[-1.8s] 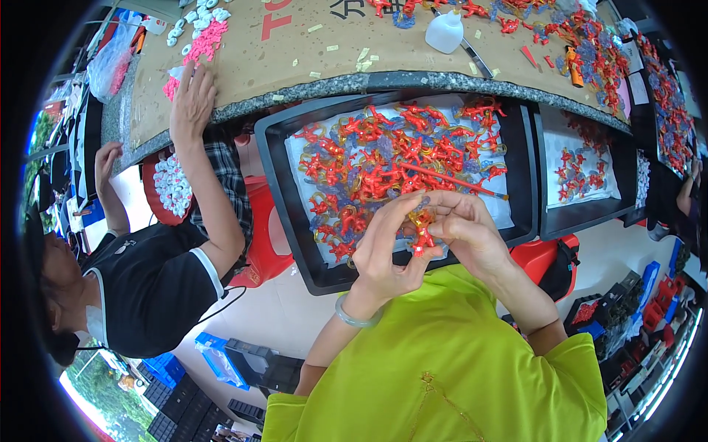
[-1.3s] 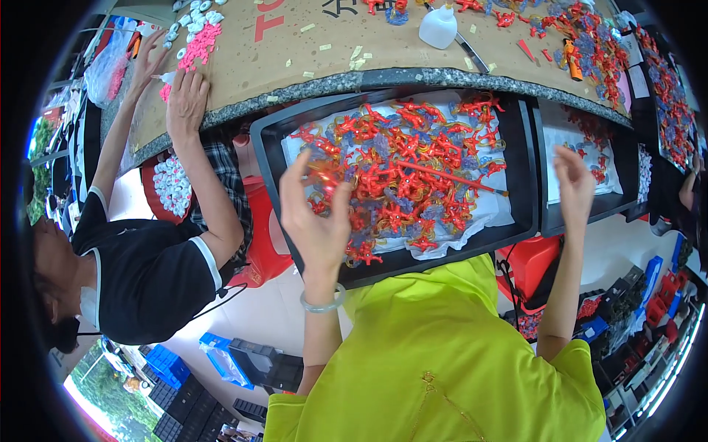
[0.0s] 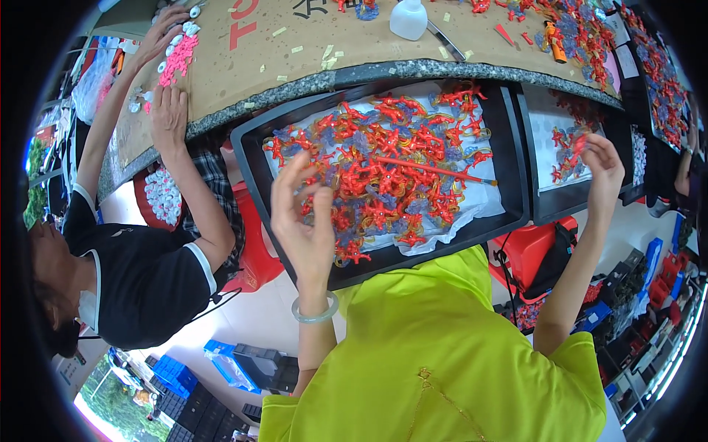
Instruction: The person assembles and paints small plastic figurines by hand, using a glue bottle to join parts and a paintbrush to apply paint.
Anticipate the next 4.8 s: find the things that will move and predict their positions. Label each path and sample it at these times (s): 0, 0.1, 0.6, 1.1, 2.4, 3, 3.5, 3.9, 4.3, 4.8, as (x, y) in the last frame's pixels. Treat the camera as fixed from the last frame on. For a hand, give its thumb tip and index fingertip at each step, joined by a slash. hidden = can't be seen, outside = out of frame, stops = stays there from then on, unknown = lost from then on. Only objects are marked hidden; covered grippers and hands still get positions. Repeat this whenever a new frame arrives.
red-handled paintbrush: (436, 170) (436, 170) (436, 170) (436, 170) (485, 237) (498, 241) (500, 219) (511, 194) (454, 165) (417, 201)
red figurine with amber and blue parts: (576, 149) (510, 191) (438, 206) (398, 217) (352, 189) (357, 186) (365, 190) (375, 195) (367, 192) (370, 208)
left hand: (326, 186)/(302, 156) (372, 205)/(354, 163) (395, 232)/(401, 203) (409, 231)/(398, 186) (354, 211)/(369, 176) (358, 213)/(374, 181) (372, 211)/(373, 183) (358, 208)/(380, 185) (355, 212)/(380, 185) (333, 204)/(377, 192)
right hand: (582, 152)/(582, 140) (527, 180)/(525, 163) (444, 194)/(434, 182) (421, 225)/(419, 220) (478, 258)/(473, 218) (451, 249)/(460, 217) (459, 245)/(460, 209) (468, 189)/(463, 184) (433, 171)/(421, 159) (399, 207)/(393, 190)

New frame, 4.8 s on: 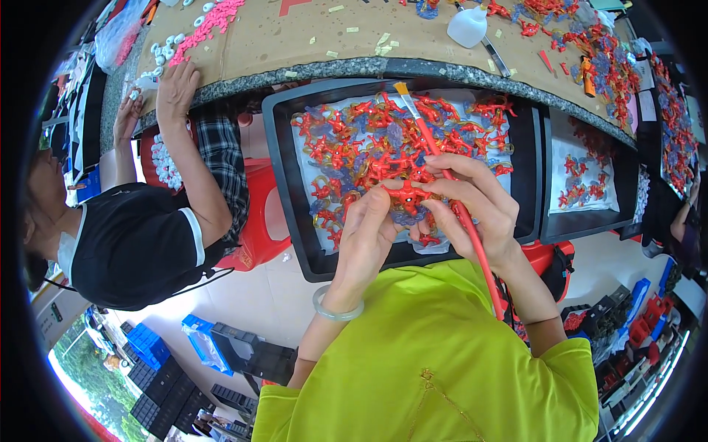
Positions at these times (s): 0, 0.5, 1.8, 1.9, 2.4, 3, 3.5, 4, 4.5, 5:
red-handled paintbrush: (456, 199) (460, 201) (546, 229) (552, 218) (570, 215) (565, 220) (567, 203) (561, 230) (599, 216) (603, 206)
red figurine with amber and blue parts: (407, 199) (406, 198) (407, 182) (406, 182) (417, 184) (420, 184) (416, 181) (416, 185) (419, 173) hidden
left hand: (372, 188)/(414, 185) (369, 185)/(417, 185) (426, 216)/(393, 162) (424, 216)/(391, 162) (429, 218)/(400, 163) (433, 219)/(407, 166) (424, 216)/(395, 163) (408, 205)/(400, 169) (390, 194)/(404, 171) (370, 183)/(359, 155)
right hand: (434, 203)/(434, 185) (435, 200)/(435, 184) (506, 234)/(509, 206) (484, 219)/(497, 197) (504, 213)/(512, 208) (498, 211)/(505, 213) (517, 201)/(513, 206) (481, 209)/(494, 198) (572, 200)/(557, 188) (599, 199)/(594, 199)

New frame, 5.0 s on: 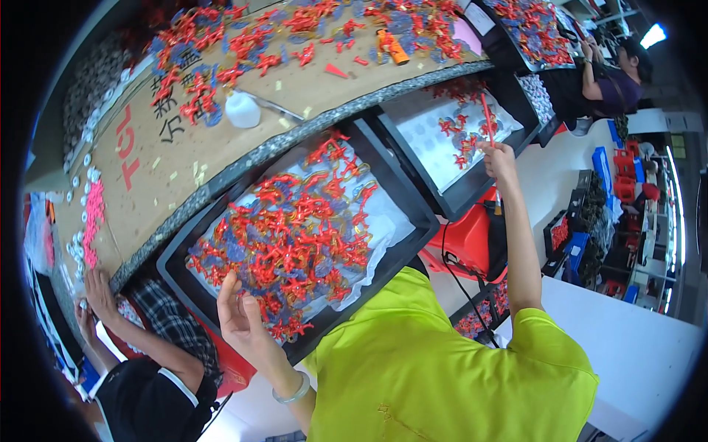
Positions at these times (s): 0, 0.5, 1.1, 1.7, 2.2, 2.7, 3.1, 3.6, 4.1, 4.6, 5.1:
red-handled paintbrush: (491, 144) (487, 152) (479, 167) (362, 215) (334, 256) (332, 235) (372, 269) (366, 219) (340, 262) (343, 250) (341, 252)
red figurine with amber and blue parts: hidden hidden (452, 170) (268, 292) (262, 283) (270, 277) (273, 279) (279, 279) (274, 282) (286, 278) (273, 276)
left hand: (248, 295)/(232, 277) (254, 295)/(241, 279) (323, 271)/(300, 231) (294, 296)/(254, 281) (286, 299)/(247, 279) (286, 298)/(255, 271) (291, 295)/(256, 270) (287, 299)/(266, 270) (284, 303)/(260, 269) (282, 298)/(251, 263) (296, 300)/(253, 261)
right hand: (486, 139)/(482, 143) (449, 131)/(462, 134) (444, 189)/(451, 176) (413, 147)/(327, 203) (296, 282)/(287, 267) (294, 280)/(288, 274) (286, 278)/(282, 272) (289, 258)/(284, 262) (290, 264)/(279, 256) (303, 263)/(319, 258) (299, 266)/(325, 251)

